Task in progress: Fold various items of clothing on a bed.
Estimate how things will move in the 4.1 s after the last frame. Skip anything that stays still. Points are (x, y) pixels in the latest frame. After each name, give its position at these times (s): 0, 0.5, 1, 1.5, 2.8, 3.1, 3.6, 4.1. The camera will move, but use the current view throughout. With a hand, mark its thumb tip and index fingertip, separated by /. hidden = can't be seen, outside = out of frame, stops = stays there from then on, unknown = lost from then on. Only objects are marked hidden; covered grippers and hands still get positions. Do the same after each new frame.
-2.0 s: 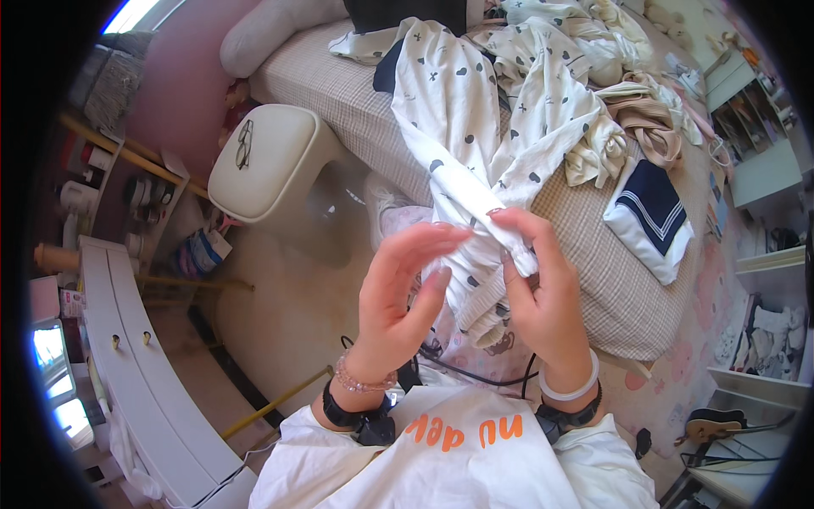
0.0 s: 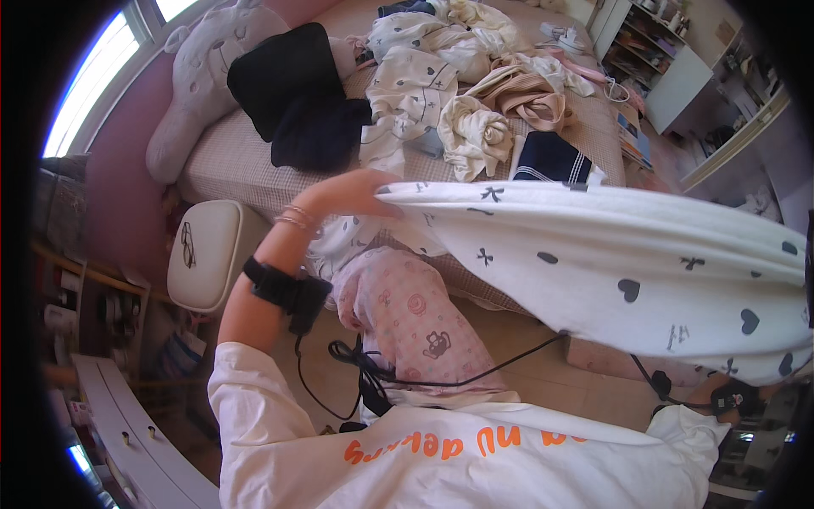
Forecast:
white heart-print pajama pants: (572, 248) (479, 182) (493, 208) (484, 199) (488, 225) (478, 219) (466, 216) (462, 220)
left hand: (397, 219)/(403, 195) (236, 96)/(260, 70) (365, 162)/(367, 146) (329, 124)/(330, 124) (419, 240)/(427, 227) (396, 201)/(400, 201) (328, 203)/(329, 196) (312, 204)/(315, 200)

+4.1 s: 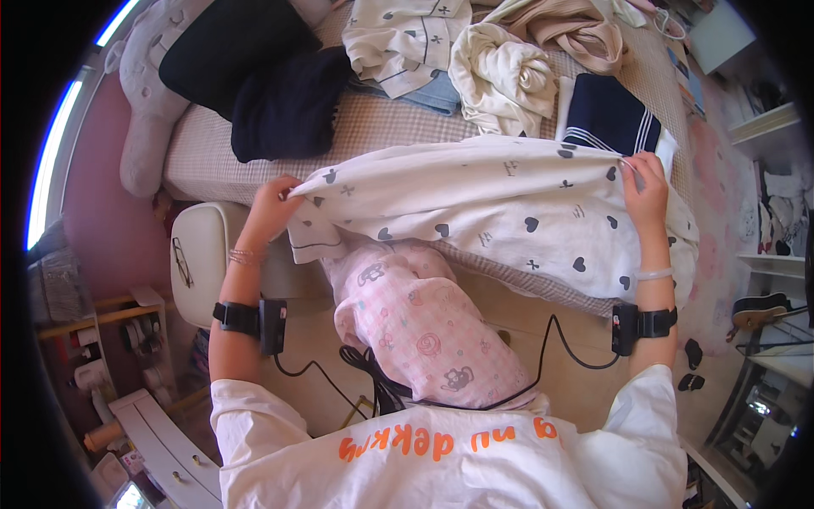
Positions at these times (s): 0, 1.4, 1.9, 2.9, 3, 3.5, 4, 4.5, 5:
white heart-print pajama pants: (490, 204) (449, 192) (471, 186) (475, 185) (451, 183) (418, 187) (427, 172) (500, 187) (503, 187)
left hand: (295, 196)/(298, 188) (321, 285)/(317, 243) (225, 155)/(226, 152) (258, 120)/(262, 90) (306, 266)/(310, 190) (192, 245)/(197, 210) (220, 93)/(218, 92) (229, 113)/(225, 120) (229, 113)/(226, 114)
right hand: (628, 165)/(629, 160) (410, 318)/(381, 290) (421, 370)/(381, 357) (393, 350)/(371, 331) (391, 326)/(368, 301) (336, 209)/(316, 173) (489, 131)/(496, 99) (686, 250)/(699, 252) (696, 254)/(681, 254)

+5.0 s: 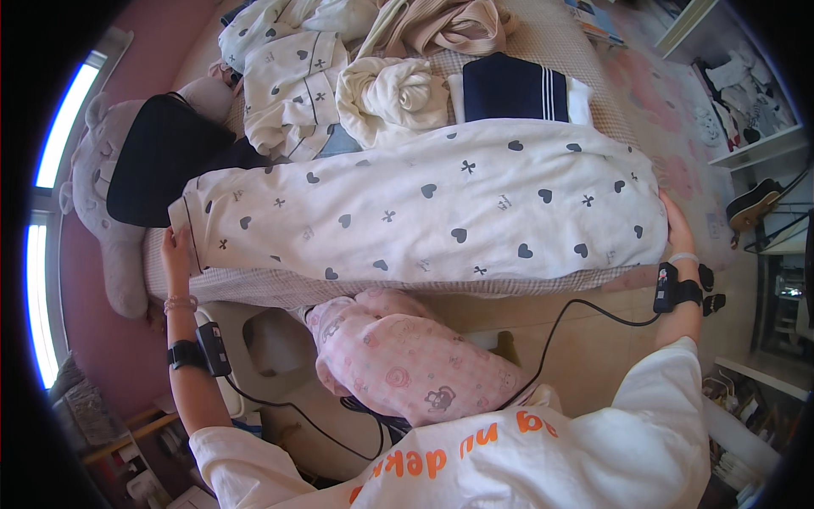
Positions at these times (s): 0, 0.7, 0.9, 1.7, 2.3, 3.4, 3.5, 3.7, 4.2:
white heart-print pajama pants: (426, 210) (388, 224) (397, 241) (406, 234) (458, 233) (384, 262) (384, 268) (378, 283) (364, 218)
left hand: (182, 228)/(180, 229) (119, 265)/(120, 258) (157, 268)/(153, 266) (162, 271)/(164, 267) (177, 279)/(182, 273) (102, 321)/(103, 301) (95, 327)/(97, 304) (77, 343)/(74, 332) (109, 246)/(107, 233)
right hand: (658, 185)/(644, 192) (715, 171)/(709, 162) (677, 174)/(672, 169) (663, 157)/(658, 155) (653, 174)/(643, 166) (705, 153)/(715, 157) (712, 155)/(721, 160) (721, 163)/(724, 164) (677, 124)/(687, 125)

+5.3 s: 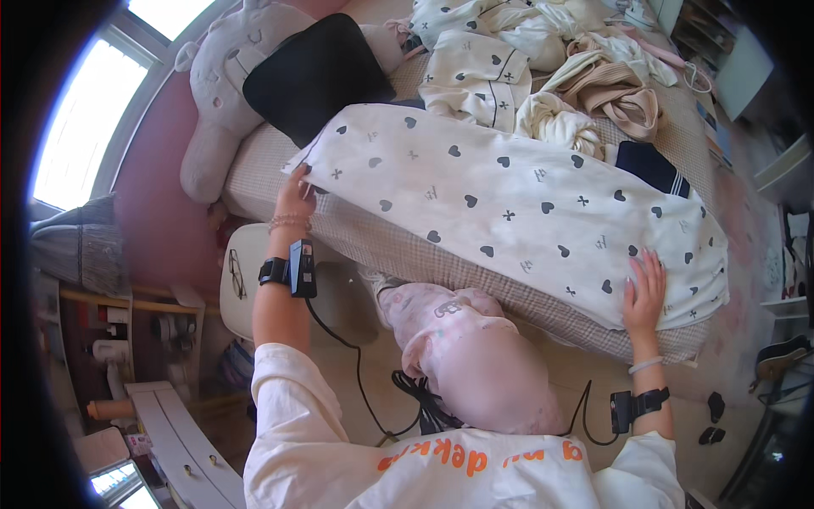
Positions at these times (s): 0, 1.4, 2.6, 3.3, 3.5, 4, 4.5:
white heart-print pajama pants: (502, 210) (589, 235) (596, 237) (590, 237) stops
left hand: (295, 164)/(297, 170) (512, 169)/(509, 148) (551, 200)/(562, 180) (499, 181)/(510, 166) (523, 167)/(519, 157) (448, 152)/(445, 136) (442, 173)/(414, 156)

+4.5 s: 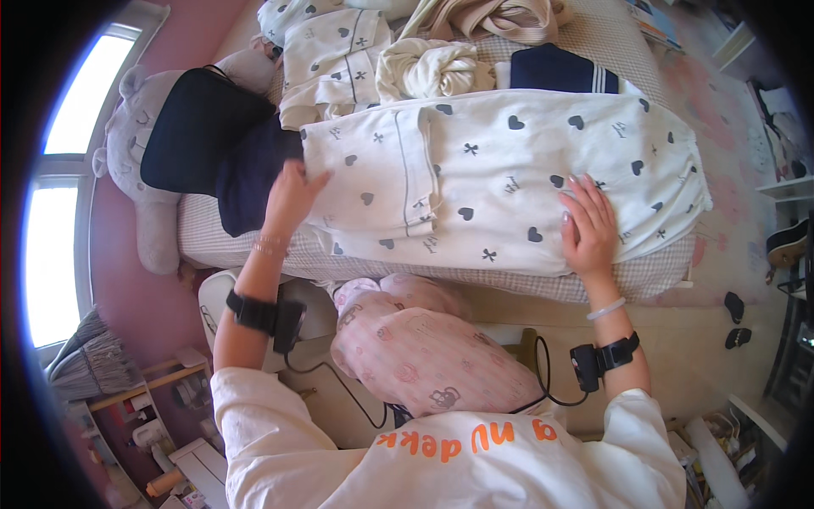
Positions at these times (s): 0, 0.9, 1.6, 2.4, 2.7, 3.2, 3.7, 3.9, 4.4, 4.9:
white heart-print pajama pants: (502, 178) (544, 178) (581, 176) (574, 178) (579, 180) (586, 184) (520, 178) (532, 175) (519, 177) (514, 188)
left hand: (329, 175)/(301, 169) (456, 152)/(443, 109) (503, 133)/(500, 108) (555, 233)/(561, 203) (563, 226)/(582, 208) (473, 111)/(458, 97) (427, 97)/(426, 94) (447, 142)/(418, 120) (432, 123)/(420, 104) (465, 160)/(463, 172)
right hand: (574, 216)/(568, 199) (584, 202)/(578, 182) (696, 206)/(699, 217) (709, 194)/(699, 198) (710, 203)/(705, 192) (725, 207)/(717, 192) (474, 256)/(482, 232) (489, 217)/(507, 202) (490, 278)/(490, 241) (578, 190)/(569, 186)

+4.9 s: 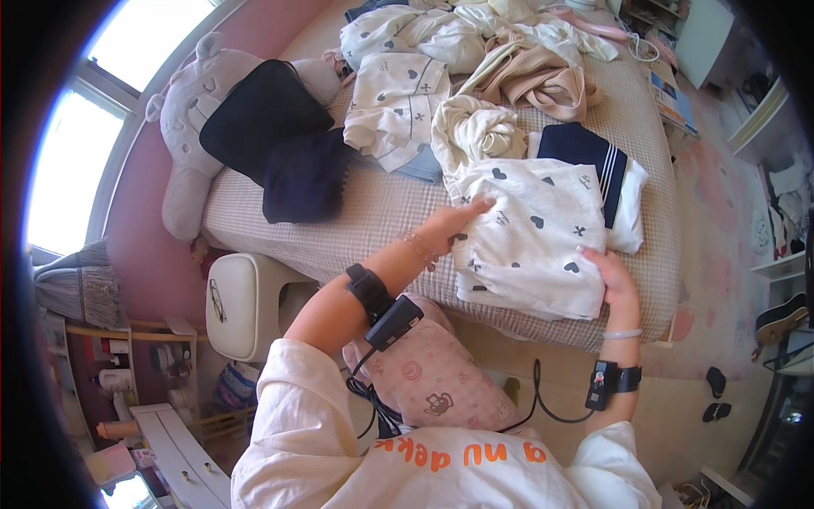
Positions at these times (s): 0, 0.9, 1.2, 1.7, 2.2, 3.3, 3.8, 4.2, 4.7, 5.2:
white heart-print pajama pants: (528, 239) (393, 107) (393, 107) (393, 107) (393, 107) (393, 107) (393, 107) hidden hidden hidden
cream shirt: (477, 135) (487, 157) (486, 149) (496, 206) (500, 259) (513, 250) (516, 257) (462, 252) (360, 217) (342, 243)
left hand: (493, 206)/(488, 218) (375, 115)/(364, 87) (402, 146)/(396, 139) outside (365, 393)/(360, 393) (471, 336)/(469, 300) (492, 315)/(484, 280) (207, 216)/(227, 188) unknown
right hand: (580, 248)/(573, 245) (451, 129)/(469, 108) (488, 179)/(492, 142) (482, 264)/(492, 243) (529, 262)/(527, 245) (533, 246)/(538, 213) (512, 191)/(522, 187) (713, 53)/(697, 58) (651, 207)/(622, 160) (733, 152)/(682, 61)

